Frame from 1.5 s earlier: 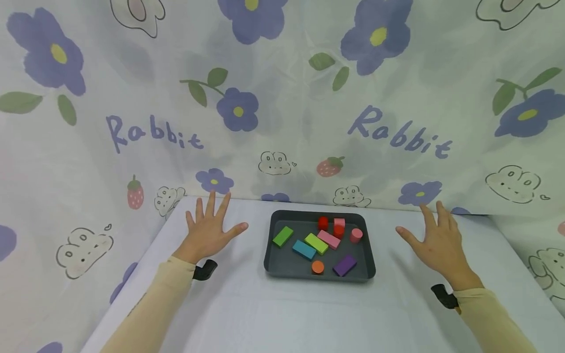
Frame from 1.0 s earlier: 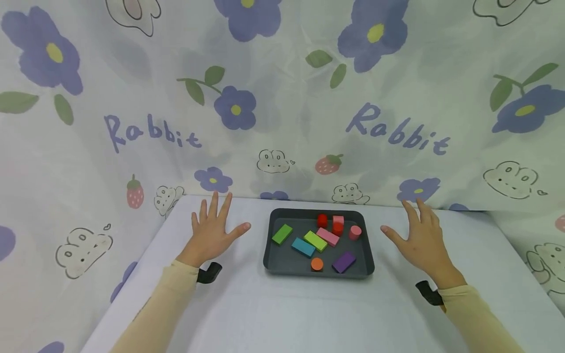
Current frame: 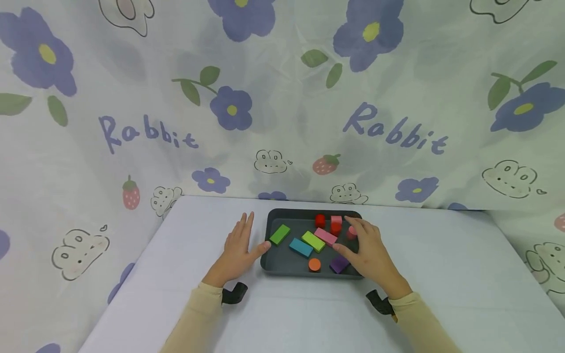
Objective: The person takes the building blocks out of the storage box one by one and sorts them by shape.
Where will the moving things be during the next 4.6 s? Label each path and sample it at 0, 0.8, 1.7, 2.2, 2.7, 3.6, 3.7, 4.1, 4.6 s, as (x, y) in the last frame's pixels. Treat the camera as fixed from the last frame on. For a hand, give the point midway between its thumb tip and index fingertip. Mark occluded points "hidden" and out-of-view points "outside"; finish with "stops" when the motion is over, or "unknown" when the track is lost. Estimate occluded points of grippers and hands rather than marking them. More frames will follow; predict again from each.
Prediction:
orange cylinder block: (314, 265) (314, 265) (314, 265) (314, 265) (315, 263) (327, 246) (330, 243) (344, 230) (354, 225)
left hand: (249, 227) (262, 240) unknown
right hand: (331, 233) (308, 248) (302, 263) (306, 267) (305, 266) (317, 249) (320, 247) (333, 235) (344, 228)

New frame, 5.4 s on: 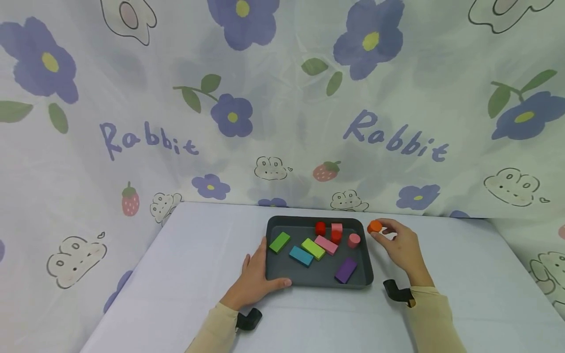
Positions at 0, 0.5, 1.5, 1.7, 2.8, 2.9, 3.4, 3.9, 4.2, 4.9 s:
right hand: (366, 228) (372, 230) (372, 238) (372, 238) (368, 224) (365, 225) (348, 232) (345, 239) (345, 242) (345, 246)

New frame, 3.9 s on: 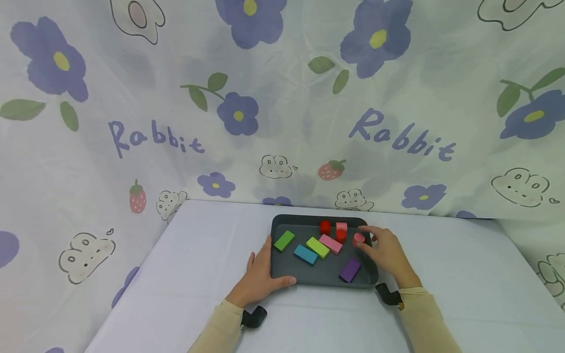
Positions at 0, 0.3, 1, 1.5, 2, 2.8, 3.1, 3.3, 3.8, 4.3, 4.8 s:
pink cylinder block: (358, 239) (359, 239) (358, 243) (357, 243) (360, 239) (367, 234) (372, 232) (376, 231) (388, 228) (396, 228) (400, 231)
right hand: (350, 238) (350, 241) (350, 245) (349, 244) (351, 243) (358, 236) (363, 235) (366, 234) (380, 230) (387, 231) (391, 231)

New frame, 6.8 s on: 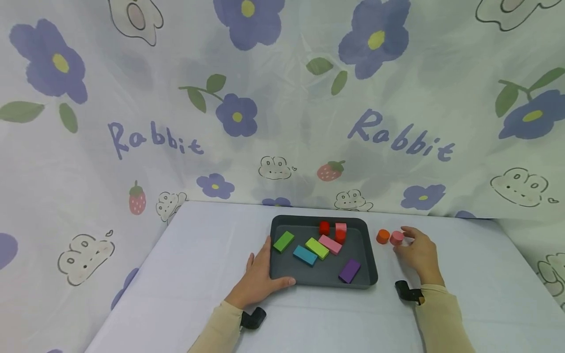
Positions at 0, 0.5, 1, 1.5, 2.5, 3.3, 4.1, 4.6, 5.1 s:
right hand: (393, 239) (387, 231) (378, 227) (370, 228) (352, 221) (334, 220) (330, 234) (329, 240) (331, 238)

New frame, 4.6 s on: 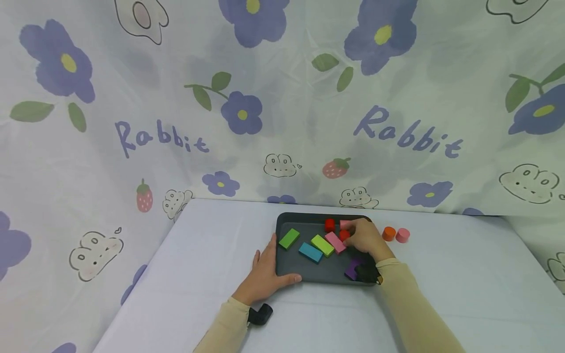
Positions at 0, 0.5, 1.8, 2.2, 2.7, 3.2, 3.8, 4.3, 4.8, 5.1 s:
red cylinder block: (344, 235) (346, 234) (366, 229) (376, 229) (391, 226) (405, 223) (418, 225) (420, 229) (419, 233) (418, 234)
right hand: (335, 238) (337, 236) (356, 232) (366, 231) (380, 228) (394, 224) (410, 226) (413, 230) (413, 235) (412, 237)

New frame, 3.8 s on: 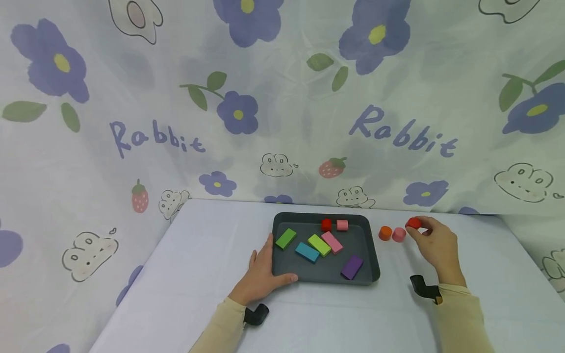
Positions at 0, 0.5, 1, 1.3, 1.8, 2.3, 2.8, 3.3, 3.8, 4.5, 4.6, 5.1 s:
red cylinder block: (414, 224) (415, 228) (415, 232) stops
right hand: (406, 225) (410, 229) (409, 235) (408, 236) (408, 239) (409, 237) (403, 230) (393, 224) (374, 219) (351, 212) (348, 212) (336, 216)

